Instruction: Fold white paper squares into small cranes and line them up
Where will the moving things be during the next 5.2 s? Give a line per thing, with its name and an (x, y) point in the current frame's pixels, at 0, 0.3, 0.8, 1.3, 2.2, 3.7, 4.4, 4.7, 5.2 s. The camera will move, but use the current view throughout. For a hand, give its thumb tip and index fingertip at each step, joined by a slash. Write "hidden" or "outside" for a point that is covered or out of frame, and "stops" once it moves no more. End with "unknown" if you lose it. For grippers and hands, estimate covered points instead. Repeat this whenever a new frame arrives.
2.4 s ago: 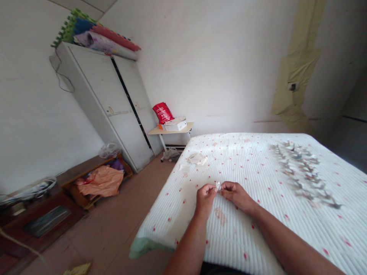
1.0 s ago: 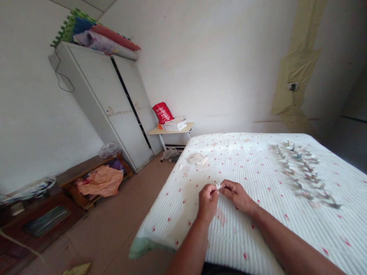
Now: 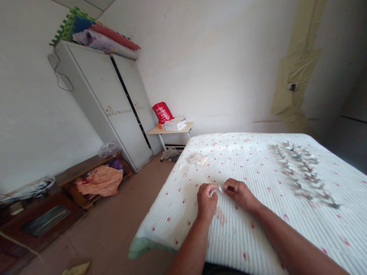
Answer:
folded white paper piece: (220, 189) (223, 191) (225, 191) (228, 191) (229, 192) (230, 191) (225, 192) (225, 191) (227, 188)
left hand: (213, 195)/(218, 189) (213, 196)/(220, 190) (218, 196)/(226, 186) (226, 194)/(226, 194) (226, 194)/(227, 196) (226, 194)/(227, 194) (219, 194)/(223, 191) (219, 194)/(224, 192) (223, 196)/(227, 194)
right hand: (227, 191)/(226, 193) (231, 193)/(230, 196) (232, 192)/(231, 196) (236, 190)/(231, 191) (234, 188)/(234, 193) (240, 187)/(234, 186) (229, 195)/(229, 192) (229, 191)/(230, 193) (230, 187)/(233, 193)

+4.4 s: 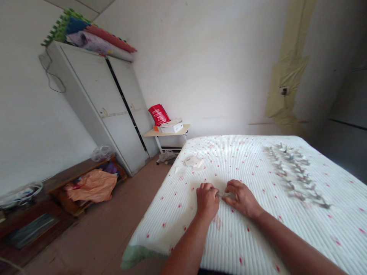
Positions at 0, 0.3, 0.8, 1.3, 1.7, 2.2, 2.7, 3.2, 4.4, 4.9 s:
right hand: (225, 197)/(226, 194) (226, 194)/(226, 196) (226, 189)/(229, 195) (226, 190)/(229, 196) (228, 191)/(225, 184) (224, 192)/(225, 193) (223, 191)/(222, 193) (226, 191)/(221, 193) (223, 193)/(222, 193) (222, 192)/(224, 197)

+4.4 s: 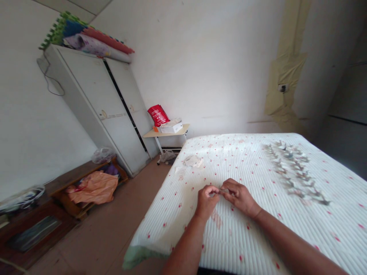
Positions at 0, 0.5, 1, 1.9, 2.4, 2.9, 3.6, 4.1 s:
right hand: (223, 192)/(222, 192) (222, 191)/(223, 196) (224, 188)/(224, 192) (224, 188)/(226, 192) (225, 188)/(227, 192) (222, 192)/(224, 195) (227, 191)/(226, 193) (232, 197)/(225, 196)

